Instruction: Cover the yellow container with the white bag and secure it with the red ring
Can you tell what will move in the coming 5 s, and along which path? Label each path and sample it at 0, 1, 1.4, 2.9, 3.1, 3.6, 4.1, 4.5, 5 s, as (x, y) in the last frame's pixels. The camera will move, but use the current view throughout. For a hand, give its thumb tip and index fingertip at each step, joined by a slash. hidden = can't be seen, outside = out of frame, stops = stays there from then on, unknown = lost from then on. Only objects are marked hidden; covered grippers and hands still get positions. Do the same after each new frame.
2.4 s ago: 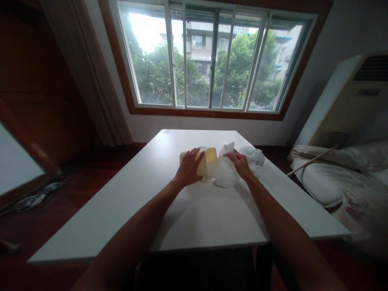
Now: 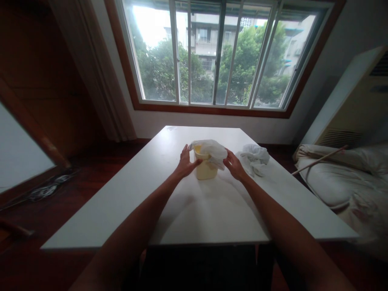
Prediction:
yellow plastic container: (206, 164) (206, 163) (206, 163) (206, 163) (206, 163) (206, 163) (206, 163) (206, 161) (212, 158)
white plastic liner bag: (212, 151) (211, 152) (211, 153) (203, 155) (202, 158) (204, 159) (203, 159) (205, 162) (211, 160)
left hand: (202, 160)/(193, 145) (192, 151)/(195, 149) (199, 152)/(198, 142) (182, 160)/(183, 159) (176, 152)/(179, 150) (191, 157)/(191, 154) (179, 157)/(179, 152) (202, 160)/(193, 147) (198, 177)/(194, 161)
right hand: (223, 160)/(221, 149) (224, 158)/(225, 148) (228, 155)/(224, 150) (224, 159)/(224, 153) (226, 158)/(225, 151) (221, 158)/(220, 149) (225, 159)/(222, 156) (221, 155)/(219, 147) (229, 151)/(228, 153)

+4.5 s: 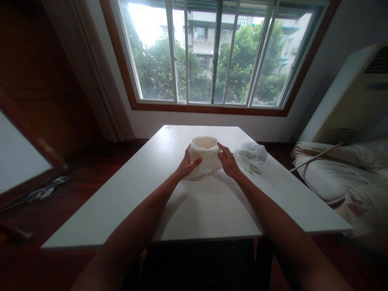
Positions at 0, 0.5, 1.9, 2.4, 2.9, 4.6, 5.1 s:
yellow plastic container: (204, 158) (211, 156) (209, 158) (210, 163) (216, 167) (216, 163) (208, 157)
white plastic liner bag: (204, 159) (210, 158) (207, 163) (205, 161) (213, 168) (217, 172) (207, 164)
left hand: (200, 158)/(192, 145) (197, 174)/(192, 159) (205, 174)/(193, 143) (207, 175)/(206, 149) (213, 181)/(217, 155) (208, 179)/(199, 146) (207, 172)/(191, 144)
right hand: (220, 152)/(217, 144) (227, 149)/(227, 150) (214, 181)/(208, 166) (215, 161)/(213, 153) (208, 174)/(204, 162) (230, 151)/(216, 158) (211, 172)/(209, 162)

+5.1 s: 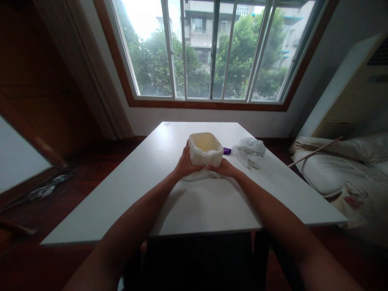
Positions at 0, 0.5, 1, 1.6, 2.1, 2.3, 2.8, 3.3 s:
yellow plastic container: (205, 153) (206, 153) (211, 155) (211, 151) (202, 153) (201, 154) (195, 159) (196, 157)
white plastic liner bag: (204, 160) (208, 160) (209, 163) (209, 160) (199, 155) (198, 154) (195, 157) (189, 158)
left hand: (204, 168)/(188, 140) (204, 170)/(190, 140) (206, 174)/(197, 143) (196, 153)/(199, 147) (215, 175)/(211, 161) (214, 170)/(212, 160) (201, 164)/(202, 157) (205, 161)/(204, 161)
right hand: (208, 167)/(207, 158) (228, 158)/(225, 149) (221, 153)/(220, 150) (223, 152)/(223, 144) (215, 156)/(216, 145) (213, 157)/(213, 145) (209, 161)/(207, 148) (209, 160)/(207, 149)

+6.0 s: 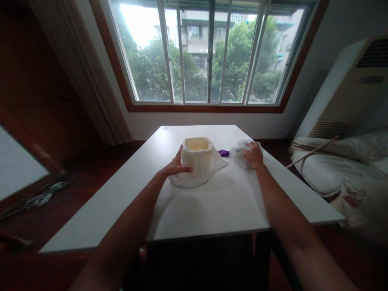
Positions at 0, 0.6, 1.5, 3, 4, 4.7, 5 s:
red rectangular ring: hidden hidden (246, 152) (203, 140) (201, 143) (201, 139) (201, 145)
crumpled grey-white plastic bag: (244, 153) (246, 152) (231, 147) stops
left hand: (192, 170)/(184, 144) (194, 157)/(191, 147) (198, 161)/(189, 145) (195, 151)/(194, 141) (190, 149)/(187, 143) (190, 151)/(191, 147) (189, 151)/(190, 148)
right hand: (244, 151)/(245, 144) (255, 149)/(258, 146) (248, 152)/(248, 148) (211, 151)/(206, 147) (214, 150)/(213, 141) (217, 151)/(215, 140) (221, 148)/(217, 139)

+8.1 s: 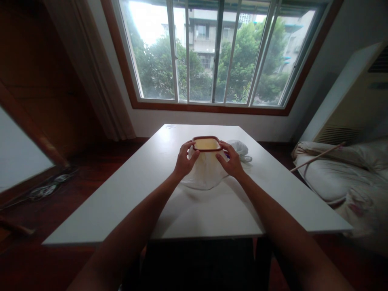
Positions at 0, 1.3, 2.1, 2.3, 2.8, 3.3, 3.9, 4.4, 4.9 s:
yellow plastic container: (206, 158) (206, 160) (207, 163) (207, 162) (207, 163) (207, 163) (208, 163) (209, 164) (215, 161)
white plastic liner bag: (204, 168) (205, 171) (205, 175) (206, 175) (206, 175) (205, 173) (203, 172) (203, 172) (212, 165)
left hand: (198, 152)/(195, 144) (195, 148)/(197, 146) (197, 150)/(198, 153) (204, 152)/(199, 153) (201, 151)/(199, 147) (195, 148)/(198, 143) (193, 146)/(192, 141) unknown
right hand: (218, 155)/(219, 144) (222, 150)/(217, 145) (221, 148)/(216, 147) (216, 151)/(215, 148) (217, 155)/(216, 149) (222, 153)/(217, 148) (217, 156)/(215, 148) (215, 157)/(218, 154) (223, 156)/(226, 155)

